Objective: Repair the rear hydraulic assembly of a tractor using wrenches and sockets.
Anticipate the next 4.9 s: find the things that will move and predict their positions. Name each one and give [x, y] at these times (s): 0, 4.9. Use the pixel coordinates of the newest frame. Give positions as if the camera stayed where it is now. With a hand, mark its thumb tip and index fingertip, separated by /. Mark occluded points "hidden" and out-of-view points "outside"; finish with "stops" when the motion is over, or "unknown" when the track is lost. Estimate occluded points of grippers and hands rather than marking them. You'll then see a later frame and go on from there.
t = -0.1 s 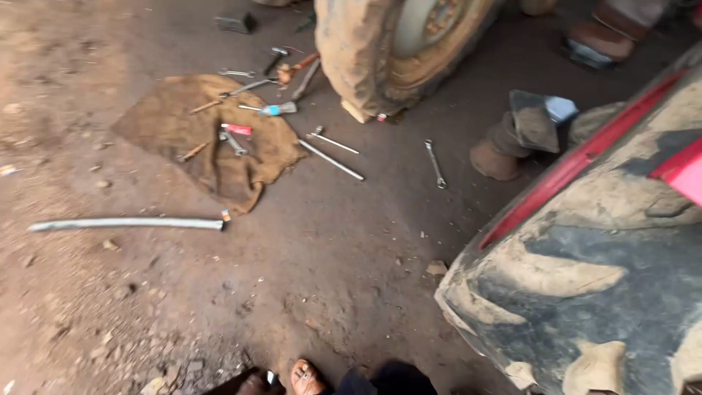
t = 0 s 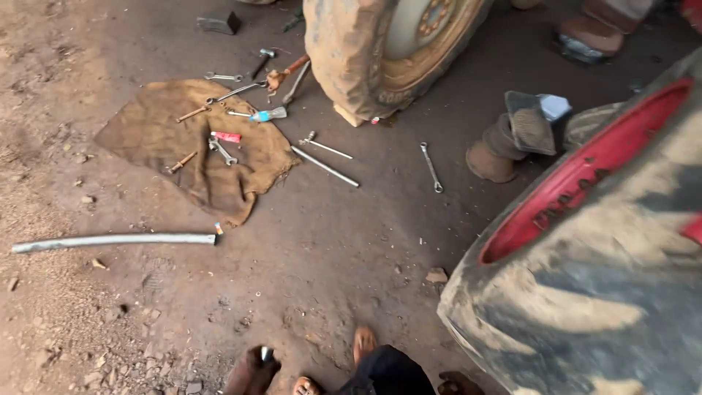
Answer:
dark steel pipe: [325, 167] outside
sliding T-handle socket wrench: [326, 147] outside

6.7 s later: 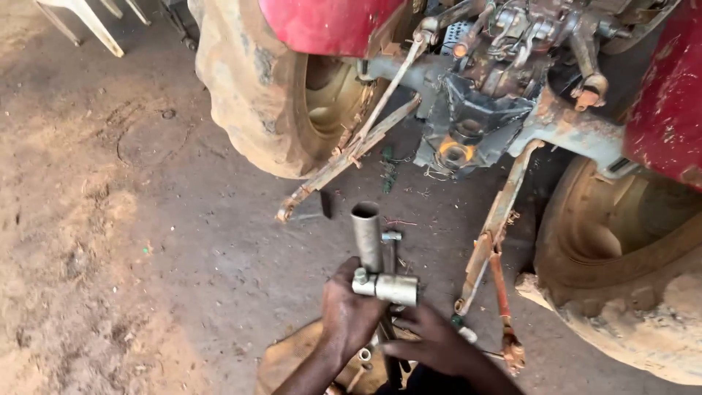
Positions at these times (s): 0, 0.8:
dark steel pipe: [372, 261] [403, 110]
sliding T-handle socket wrench: [386, 289] [410, 149]
left hand: [386, 286]/[373, 268] [430, 145]/[425, 131]
right hand: [384, 346]/[388, 311] [444, 175]/[430, 145]

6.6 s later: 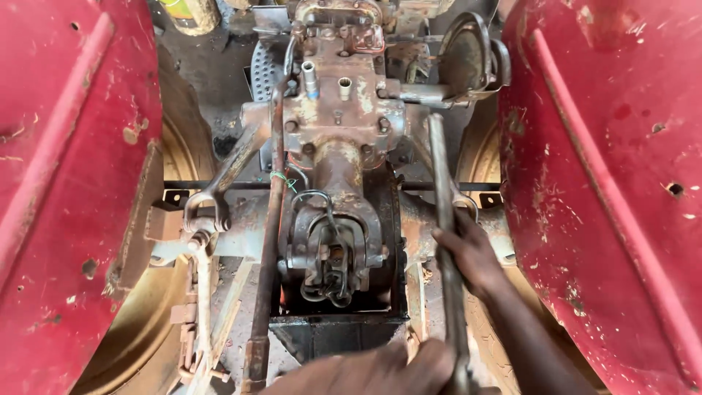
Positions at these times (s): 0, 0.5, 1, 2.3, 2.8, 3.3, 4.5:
dark steel pipe: [448, 244] [401, 288] [368, 315] [350, 269] stops
right hand: [438, 239]/[441, 225] [389, 300]/[405, 263] [354, 295]/[372, 264] outside outside outside outside

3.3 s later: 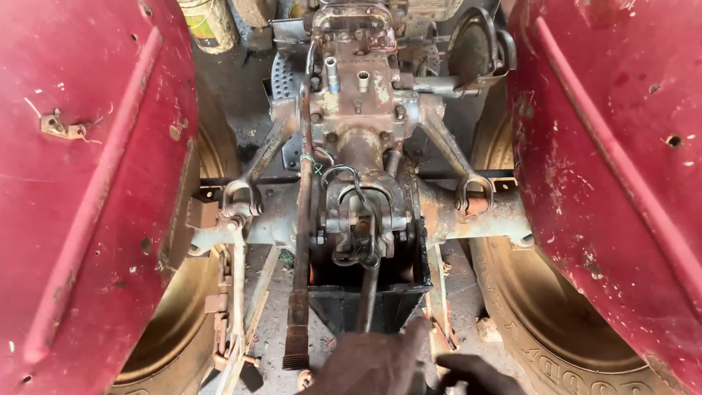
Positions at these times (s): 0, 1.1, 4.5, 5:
sliding T-handle socket wrench: [439, 387] hidden hidden outside
left hand: [424, 349]/[412, 335] [383, 351]/[394, 311] [416, 110]/[415, 100] [432, 100]/[418, 85]
right hand: [456, 393]/[447, 361] outside unknown

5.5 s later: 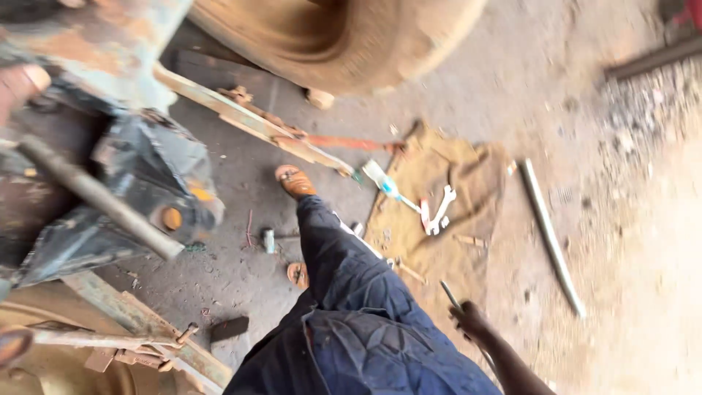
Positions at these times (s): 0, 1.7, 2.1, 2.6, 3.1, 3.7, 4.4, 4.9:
sliding T-handle socket wrench: [469, 326] hidden hidden hidden hidden [281, 170] [135, 120] outside
chrome socket extension bar: [409, 204] [409, 204] [464, 155] [477, 308] [403, 282] [243, 225] [64, 164] outside

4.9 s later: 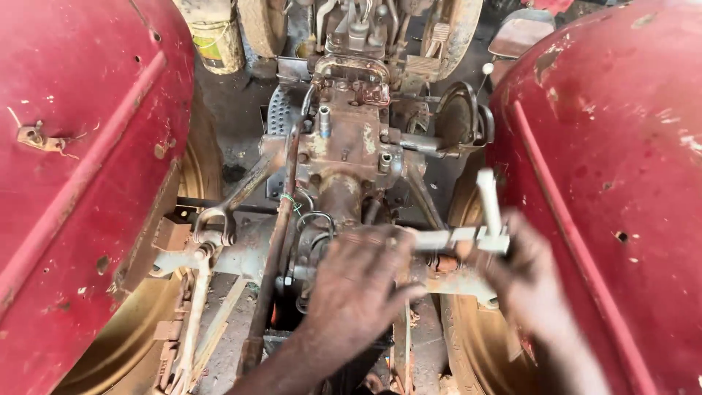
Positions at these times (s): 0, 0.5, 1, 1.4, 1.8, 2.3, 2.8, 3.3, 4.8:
sliding T-handle socket wrench: [493, 236] [428, 113] [437, 120] [442, 117] [436, 119] [401, 113] [413, 111] [409, 112] [402, 127]
chrome socket extension bar: [428, 240] [410, 142] hidden hidden hidden hidden hidden hidden hidden
left hand: [422, 294]/[407, 239] [372, 264]/[362, 239] [382, 218]/[371, 199] [438, 123]/[416, 86] [429, 136]/[404, 105] [433, 114]/[417, 116] [429, 119]/[412, 114] [431, 109]/[408, 111] [411, 104]/[378, 88]
right hand: [466, 253]/[469, 239] [419, 129]/[426, 113] [400, 143]/[392, 132] [402, 137]/[404, 127] [447, 129]/[454, 122] [427, 154]/[432, 133] [453, 83]/[449, 75] [467, 96]/[467, 81] [455, 106]/[447, 90]

